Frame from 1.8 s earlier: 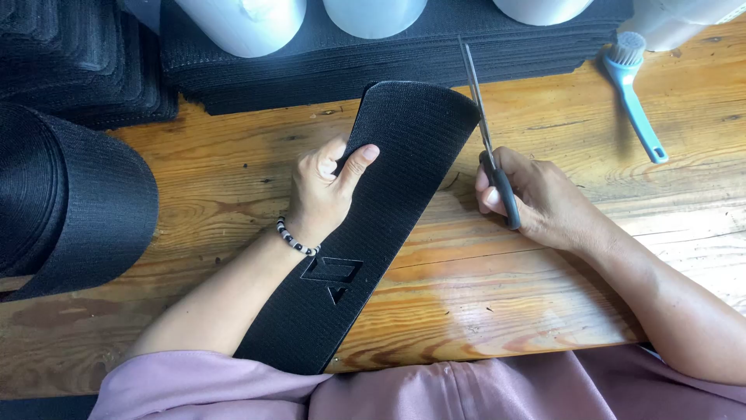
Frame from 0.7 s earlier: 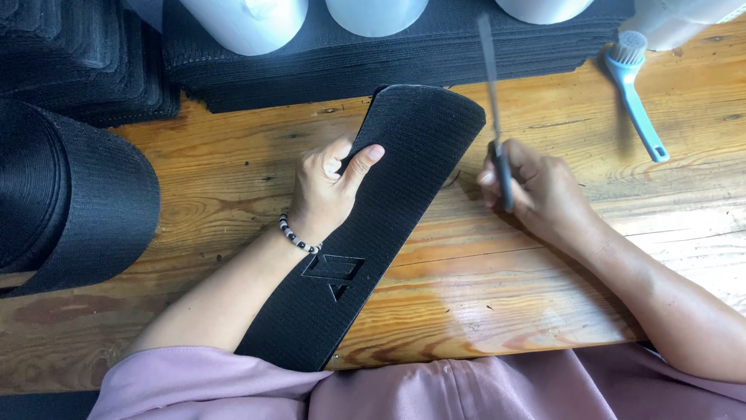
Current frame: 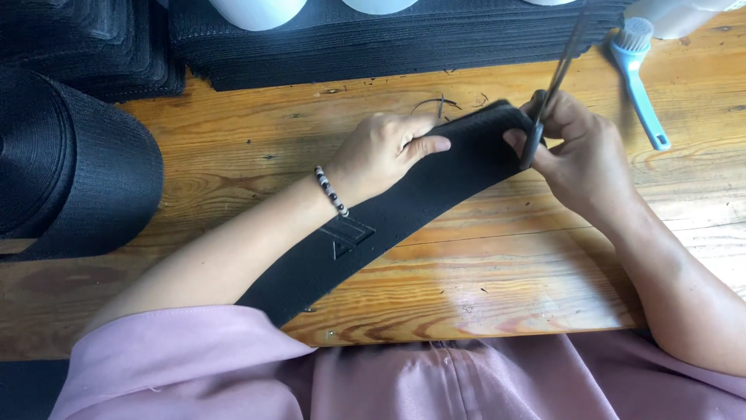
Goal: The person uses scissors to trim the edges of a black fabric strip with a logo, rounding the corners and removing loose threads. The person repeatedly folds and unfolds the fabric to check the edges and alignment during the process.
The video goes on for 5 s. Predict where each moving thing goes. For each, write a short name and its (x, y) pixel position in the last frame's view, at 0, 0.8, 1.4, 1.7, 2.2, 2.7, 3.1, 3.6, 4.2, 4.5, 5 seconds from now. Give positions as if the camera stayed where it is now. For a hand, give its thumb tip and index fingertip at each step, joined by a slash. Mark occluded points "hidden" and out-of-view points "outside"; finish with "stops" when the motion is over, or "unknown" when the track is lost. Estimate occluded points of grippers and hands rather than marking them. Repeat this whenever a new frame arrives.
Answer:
black fabric strip with cut-out logo: (361, 228) (442, 158) (453, 137) (438, 152) (432, 148) (430, 152) (429, 155) (431, 162) (428, 162) (396, 157) (377, 151)
black-handled scissors: (548, 103) (724, 58) (710, 87) (671, 94) (641, 92) (663, 86) (383, 120) (386, 132) (380, 130) (407, 110) (574, 75)
left hand: (447, 146)/(424, 144) (282, 227)/(262, 204) (258, 163)/(241, 164) (248, 155)/(221, 162) (249, 155)/(217, 165) (251, 156)/(219, 166) (252, 159)/(224, 166) (252, 158)/(226, 166) (251, 162)/(235, 157) (209, 140)/(194, 138) (186, 131)/(170, 125)
right hand: (512, 137)/(523, 125) (659, 60)/(672, 49) (675, 94)/(685, 98) (644, 133)/(665, 126) (635, 124)/(654, 116) (649, 85)/(656, 89) (468, 117)/(468, 90) (461, 131)/(452, 102) (464, 131)/(455, 98) (494, 116)/(489, 91) (607, 103)/(599, 84)

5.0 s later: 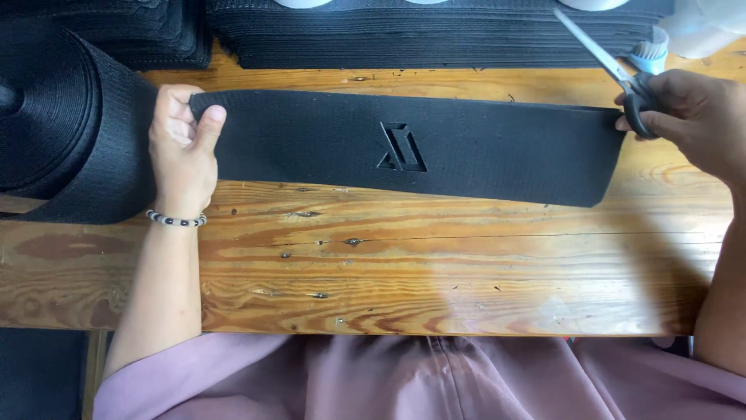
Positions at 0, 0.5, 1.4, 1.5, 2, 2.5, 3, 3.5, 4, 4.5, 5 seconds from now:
black fabric strip with cut-out logo: (406, 145) (401, 137) (401, 145) (401, 139) (412, 122) (417, 121) (430, 129) (459, 141) (464, 142) (453, 139) (430, 132)
black-handled scissors: (624, 79) (597, 96) (589, 79) stops
left hand: (219, 106)/(203, 99) (204, 99)/(189, 96) (208, 103)/(192, 98) (204, 101)/(188, 97) (209, 99)/(189, 101) (214, 100)/(190, 115) (229, 113)/(213, 99) (251, 123)/(240, 129) (262, 128)/(244, 140) (256, 118)/(238, 128) (232, 108)/(216, 119)
right hand: (632, 118)/(625, 98) (622, 113)/(631, 93) (592, 150)/(609, 123) (598, 144)/(631, 126) (622, 114)/(648, 107) (637, 103)/(659, 100) (652, 116)/(677, 101) unknown

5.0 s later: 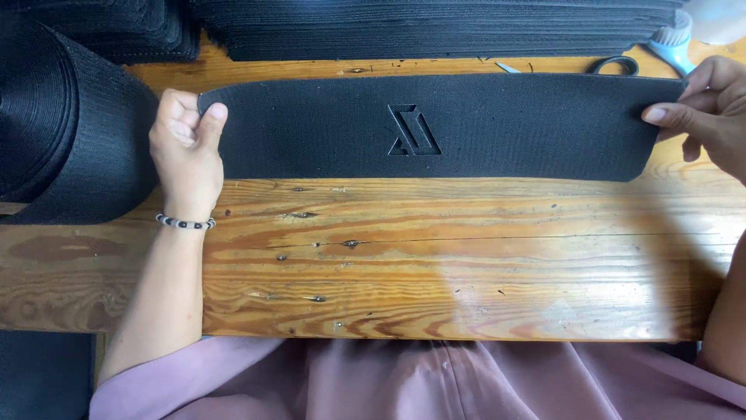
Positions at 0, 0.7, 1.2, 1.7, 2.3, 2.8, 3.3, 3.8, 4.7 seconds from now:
left hand: (219, 104)/(202, 116) (226, 105)/(208, 114) (221, 102)/(203, 115) (214, 102)/(197, 112) (215, 101)/(200, 113) (209, 100)/(197, 110) (207, 99)/(193, 110) (210, 98)/(193, 115) (209, 99)/(187, 117)
right hand: (650, 112)/(688, 96) (658, 109)/(687, 93) (656, 110)/(687, 96) (645, 121)/(671, 110) (641, 135)/(644, 114) (639, 122)/(643, 119) (633, 137)/(651, 131) (636, 146)/(649, 134) (642, 150)/(645, 145)

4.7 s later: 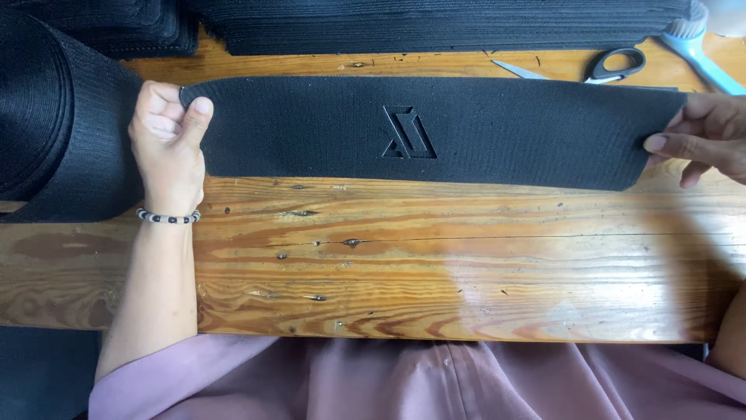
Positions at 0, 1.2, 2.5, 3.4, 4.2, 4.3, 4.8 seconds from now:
black fabric strip with cut-out logo: (421, 131) (422, 136) (450, 173) (486, 243) (486, 212) stops
left hand: (206, 93)/(184, 112) (207, 100)/(185, 100) (255, 114)/(251, 118) (337, 143)/(294, 78) (330, 157)/(322, 185) (331, 159)/(312, 193) (332, 163)/(304, 198)
right hand: (652, 145)/(656, 140) (657, 135)/(675, 131) (577, 106)/(576, 70) (351, 138)/(355, 136) (369, 94)/(383, 101) (369, 96)/(383, 102) (365, 99)/(382, 109)

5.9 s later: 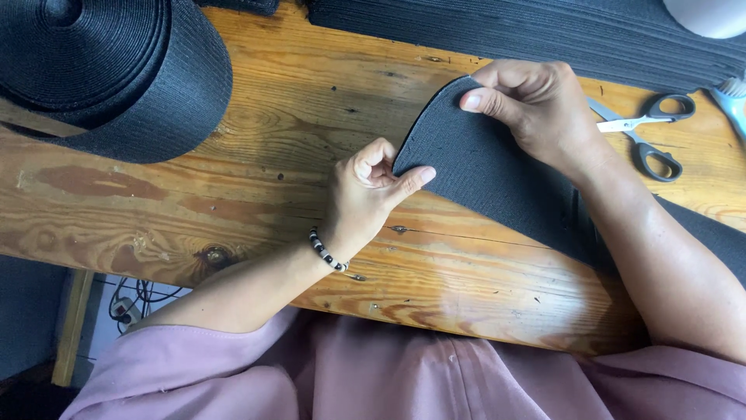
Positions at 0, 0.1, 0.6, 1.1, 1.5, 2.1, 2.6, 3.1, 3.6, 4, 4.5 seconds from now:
black fabric strip with cut-out logo: (565, 211) (565, 210) (564, 216) (579, 224) (568, 207) (491, 125) (481, 109) (474, 105) stops
left hand: (430, 172)/(392, 184) (430, 170)/(387, 184) (423, 123)/(422, 115) (419, 113)/(406, 125) (409, 118)/(374, 131) (290, 40)/(283, 61) (271, 26)/(265, 48) (268, 25)/(260, 49) stops
right hand: (463, 99)/(463, 102) (461, 100)/(463, 104) (446, 111)/(450, 112) (444, 130)/(462, 131) (467, 145)/(492, 144) (634, 176)/(659, 164) (685, 150)/(710, 146) (682, 148)/(692, 138) (685, 147)/(695, 147) (686, 143)/(696, 143) (691, 137)/(696, 142)

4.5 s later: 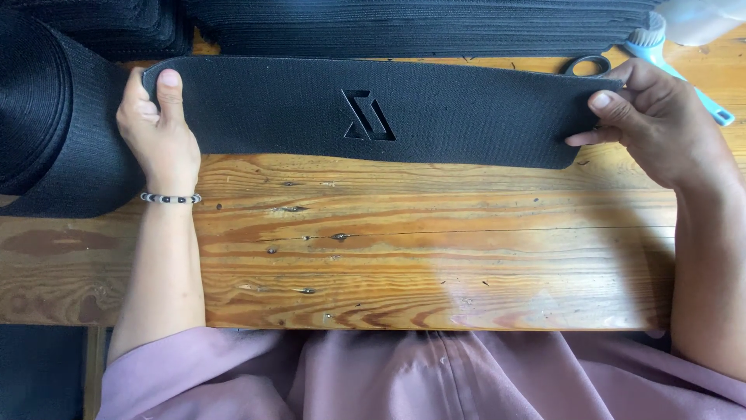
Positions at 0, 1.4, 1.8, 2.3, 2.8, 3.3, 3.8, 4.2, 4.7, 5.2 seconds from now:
black fabric strip with cut-out logo: (377, 112) (380, 111) (382, 106) (417, 105) (433, 107) stops
left hand: (166, 71)/(170, 94) (169, 70)/(174, 91) (166, 70)/(173, 89) (206, 81)/(202, 105) (228, 91)/(214, 112) (223, 89)/(218, 112) (224, 89)/(221, 102) (231, 92)/(226, 96) (228, 91)/(224, 105) (222, 88)/(202, 126)
right hand: (596, 99)/(603, 103) (604, 91)/(616, 98) (602, 92)/(612, 94) (637, 76)/(657, 74) (650, 74)/(671, 69) (655, 75)/(679, 69) (651, 76)/(675, 72) (649, 77)/(663, 69) (652, 78)/(675, 69) (650, 78)/(676, 69)

